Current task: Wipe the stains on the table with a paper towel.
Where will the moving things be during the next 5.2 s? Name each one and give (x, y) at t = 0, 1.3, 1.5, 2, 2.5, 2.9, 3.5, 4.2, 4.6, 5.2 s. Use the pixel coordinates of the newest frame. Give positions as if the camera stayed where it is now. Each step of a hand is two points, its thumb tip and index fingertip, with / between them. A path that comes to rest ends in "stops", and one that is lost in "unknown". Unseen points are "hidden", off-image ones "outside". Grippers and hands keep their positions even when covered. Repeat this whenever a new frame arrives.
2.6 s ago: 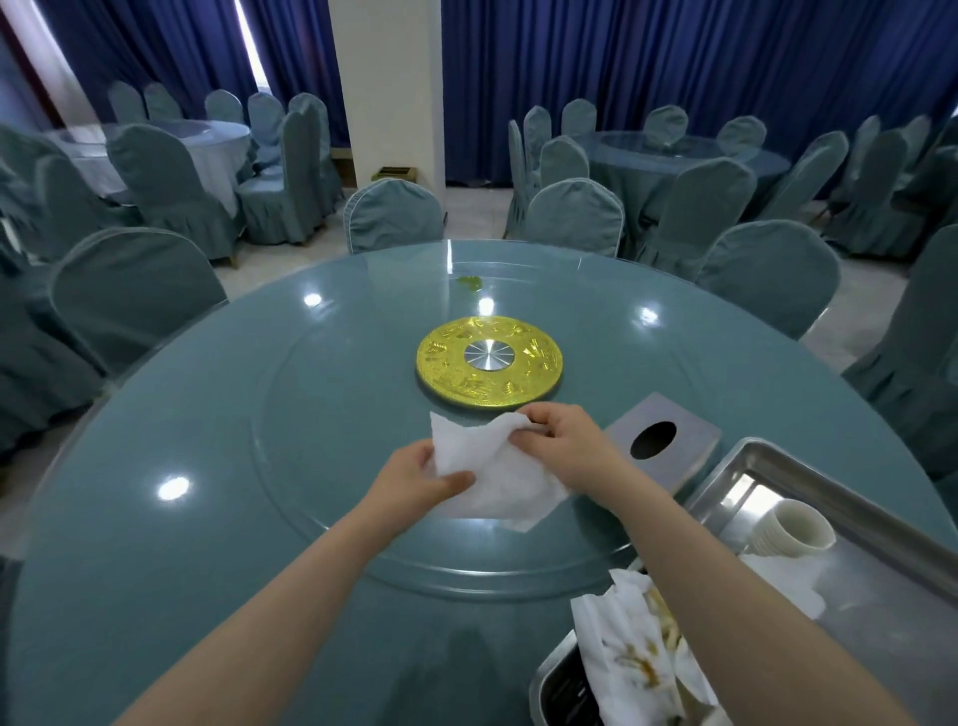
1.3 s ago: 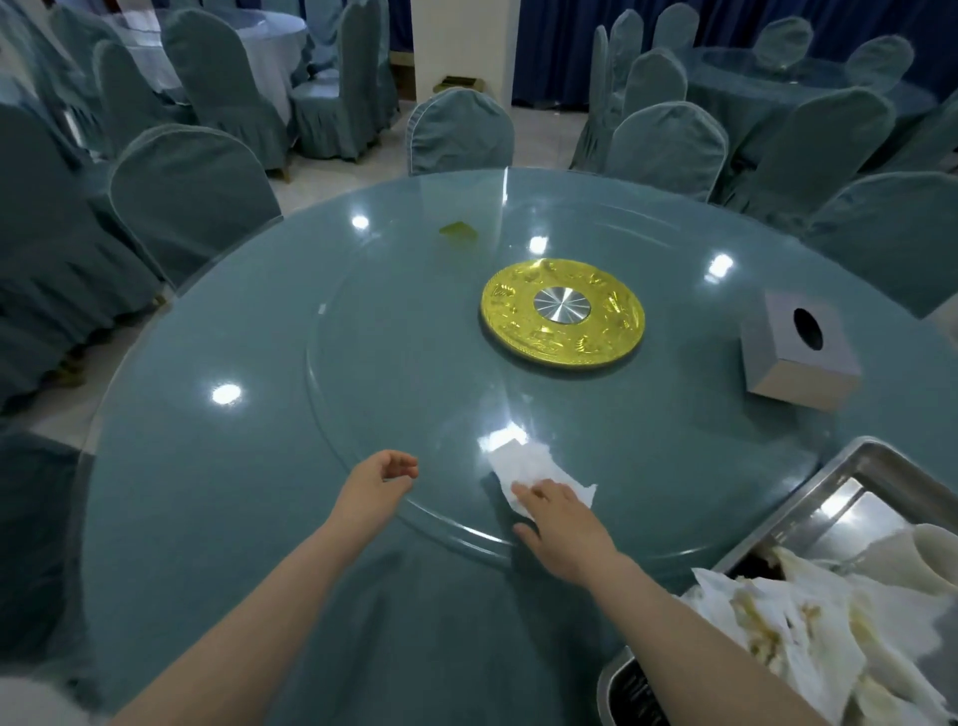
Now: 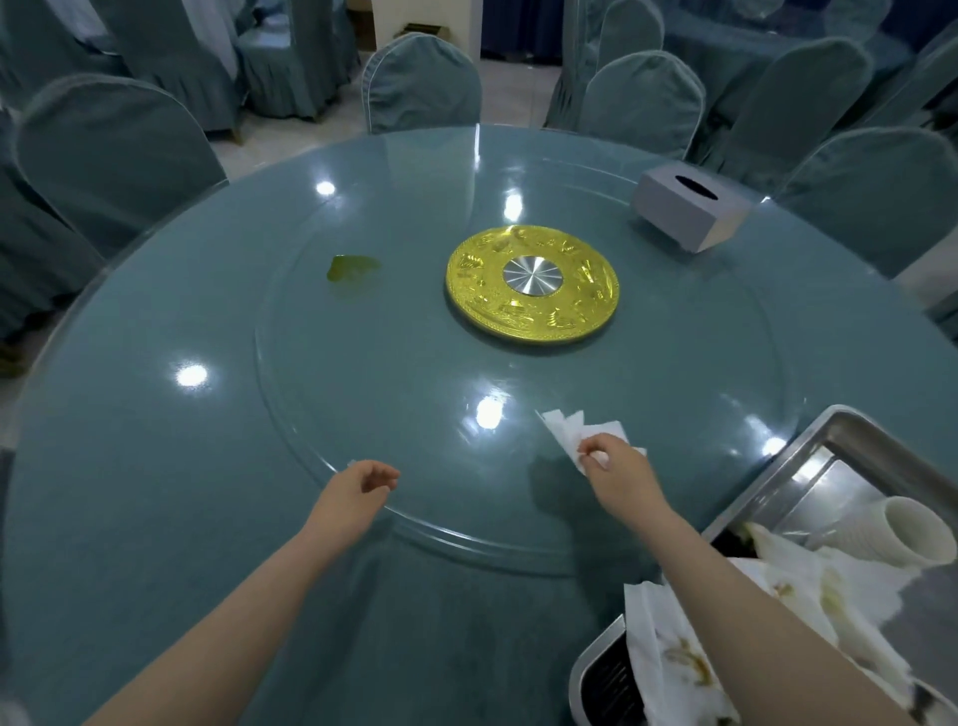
white paper towel: (587, 439) (566, 451) (557, 408) (552, 395) (510, 430) (587, 442) (569, 440) (507, 519) (513, 646) outside
left hand: (381, 489)/(396, 476) (371, 462)/(325, 403) (378, 457)/(346, 390) (424, 493)/(394, 425) (437, 499)/(409, 433) (441, 501)/(423, 441) (419, 479)/(413, 435) (391, 585)/(381, 535) (428, 720)/(421, 654) outside
right hand: (585, 454)/(576, 455) (557, 459)/(548, 438) (575, 421)/(566, 401) (521, 394)/(509, 388) (495, 447)/(478, 453) (611, 441)/(596, 434) (534, 441)/(530, 425) (506, 539)/(491, 552) (555, 638)/(542, 653) outside

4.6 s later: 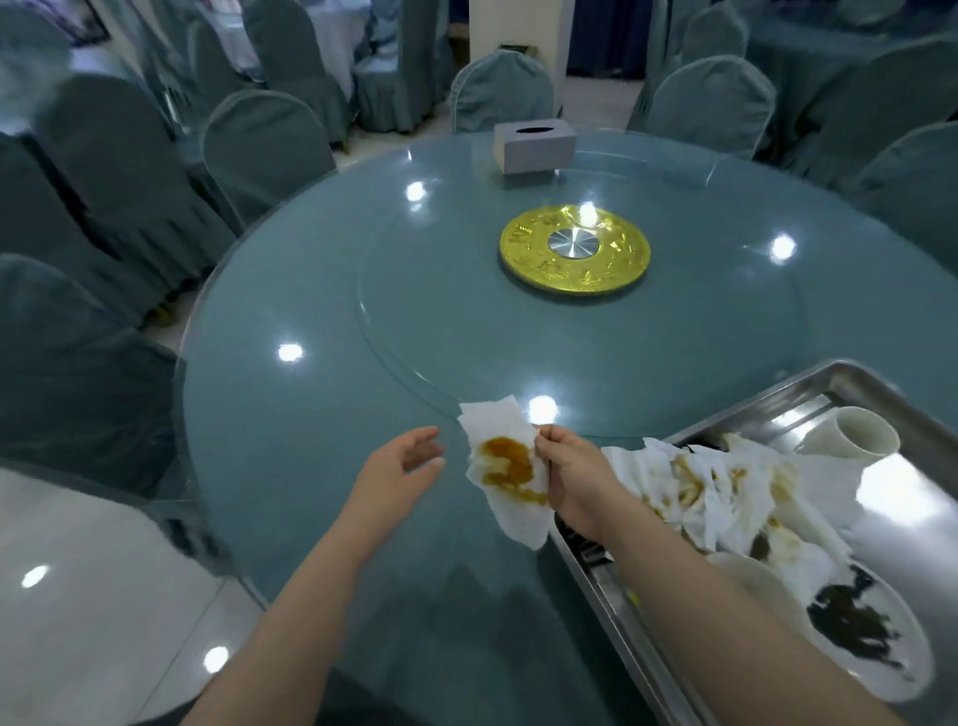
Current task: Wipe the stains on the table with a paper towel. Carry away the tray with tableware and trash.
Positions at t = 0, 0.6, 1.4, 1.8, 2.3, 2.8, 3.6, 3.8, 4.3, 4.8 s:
white paper towel: (507, 469) (574, 616) (755, 604) (839, 531) (849, 521) (880, 580) hidden hidden hidden hidden
metal tray with tableware and trash: (793, 539) (793, 539) (793, 539) (793, 539) (725, 595) (741, 645) outside hidden hidden hidden
left hand: (438, 462)/(439, 429) (537, 642)/(526, 658) (756, 596)/(769, 591) (691, 474)/(712, 464) (685, 448)/(697, 433) (697, 490)/(725, 461) outside unknown
right hand: (531, 441)/(519, 442) (627, 679)/(611, 651) (810, 606)/(827, 581) (907, 542)/(916, 548) outside outside unknown

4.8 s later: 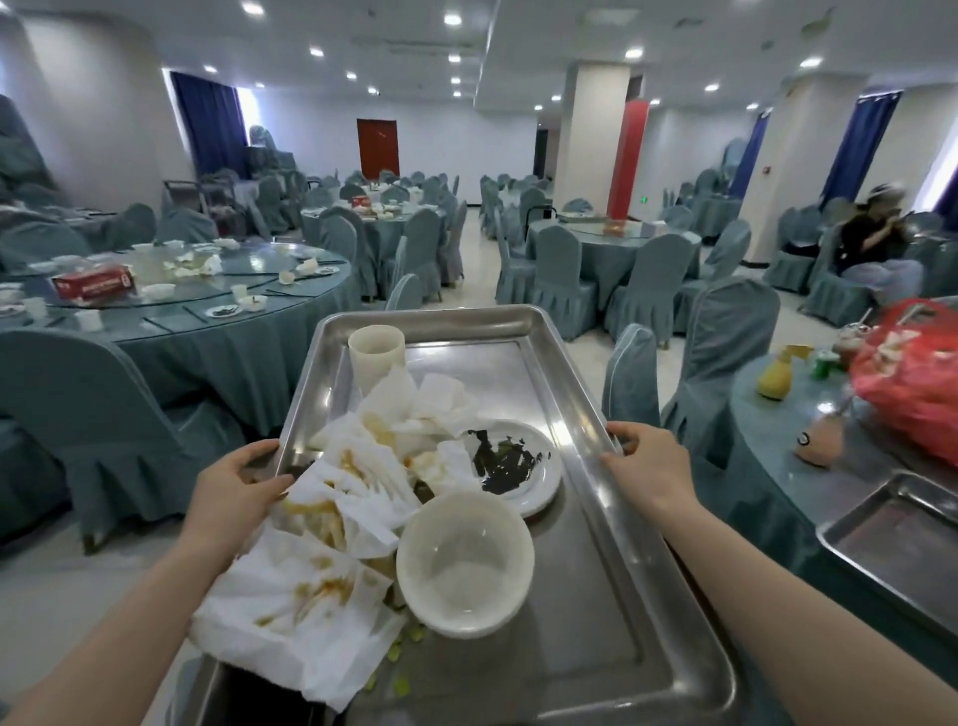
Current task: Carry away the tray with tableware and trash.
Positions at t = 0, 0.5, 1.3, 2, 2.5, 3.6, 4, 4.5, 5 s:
white paper towel: (437, 407) (391, 360) (454, 282) (495, 243) (480, 224) (402, 201) (373, 199) (324, 198) (280, 197)
metal tray with tableware and trash: (457, 509) (415, 423) (465, 314) (503, 264) (488, 240) (414, 212) (385, 208) (338, 206) (294, 204)
left hand: (297, 476)/(283, 440) (290, 417)/(274, 395) (405, 299)/(397, 288) (459, 252)/(457, 243) (455, 234)/(450, 228) (393, 208)/(386, 203) (367, 204)/(359, 201) (322, 203)/(314, 199) (282, 203)/(273, 199)
right hand: (602, 452)/(599, 425) (506, 373)/(499, 360) (517, 294)/(518, 287) (539, 251)/(538, 247) (513, 226)/(512, 225) (429, 203)/(428, 201) (397, 198)/(395, 197) (347, 198)/(345, 196) (301, 196)/(299, 195)

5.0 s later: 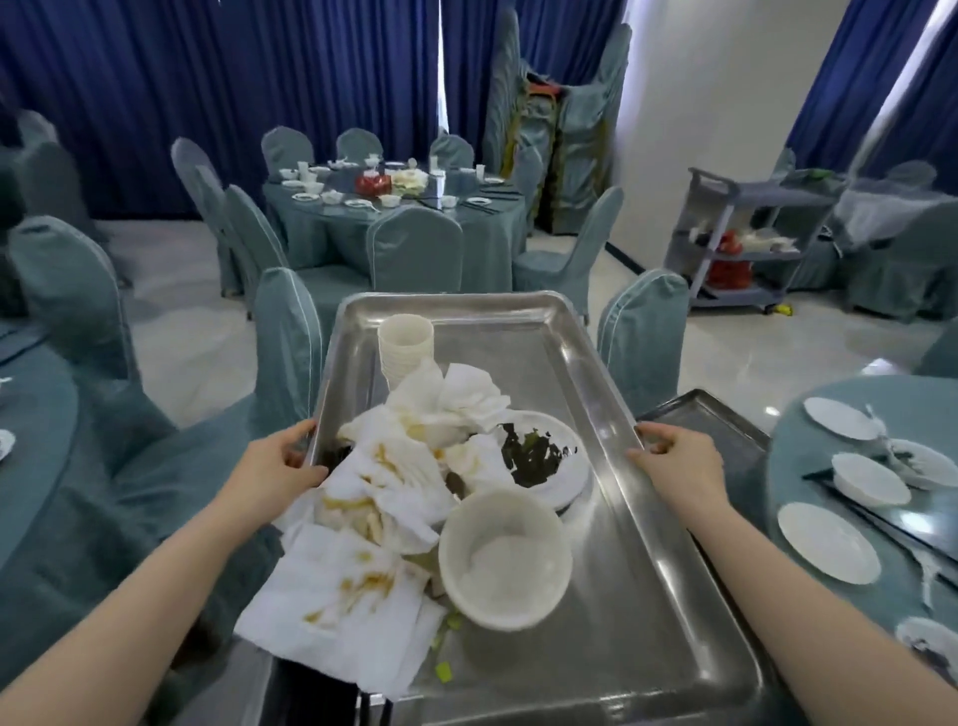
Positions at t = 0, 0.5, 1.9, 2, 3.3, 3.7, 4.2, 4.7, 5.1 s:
white paper towel: (467, 395) (464, 271) (636, 182) (656, 178) (782, 167) (782, 167) (776, 175) stops
metal tray with tableware and trash: (491, 486) (473, 317) (626, 204) (645, 200) (773, 184) stops
left hand: (326, 469)/(320, 413) (384, 306)/(377, 281) (593, 186)/(595, 178) (613, 184)/(615, 177) (744, 170)/(743, 167) (746, 166)/(747, 166) (740, 172)/(740, 175) (742, 180)/(742, 180) (737, 181)/(734, 181)
right hand: (627, 452)/(632, 426) (553, 303)/(559, 293) (671, 207)/(679, 205) (690, 202)/(696, 201) (811, 183)/(819, 182) (810, 182)/(816, 182) (805, 188)/(809, 188) stops

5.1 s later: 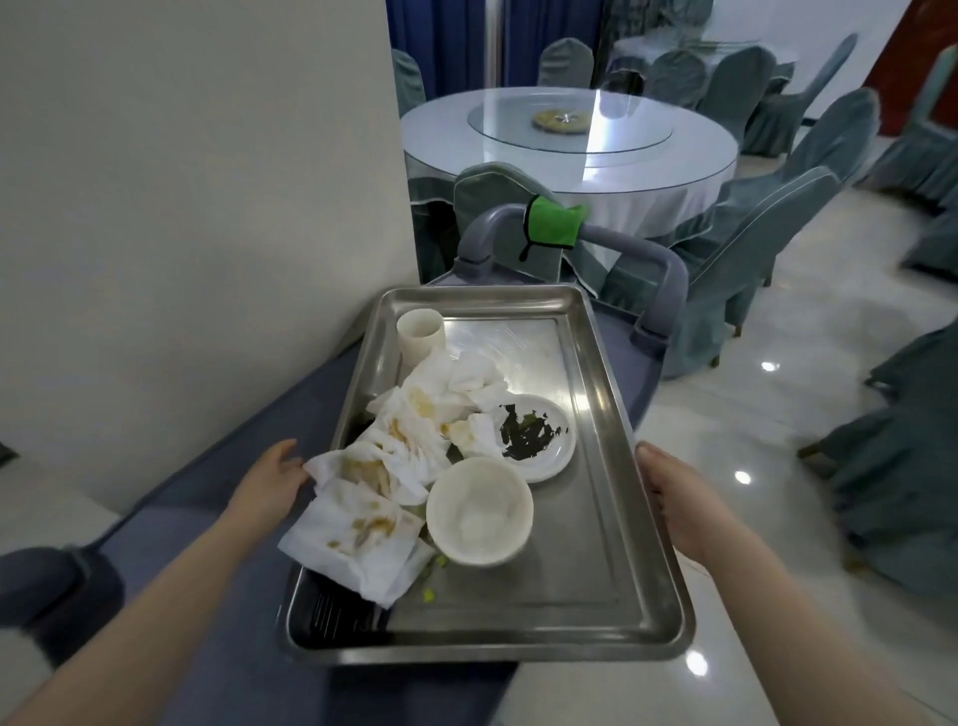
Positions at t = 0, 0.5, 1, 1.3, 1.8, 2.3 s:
white paper towel: (472, 382) (402, 443) (335, 480) (363, 461) (407, 416) (486, 454)
metal tray with tableware and trash: (486, 464) (409, 530) (338, 564) (366, 540) (430, 466) (497, 501)
left hand: (303, 472)/(293, 443) (176, 581)/(167, 520) outside/(61, 664) (183, 681)/(198, 638) (410, 663)/(398, 634) outside/(452, 706)
right hand: (627, 454)/(618, 454) (566, 505)/(554, 556) (458, 565)/(462, 614) (475, 539)/(477, 573) (525, 475)/(516, 468) (587, 508)/(582, 513)

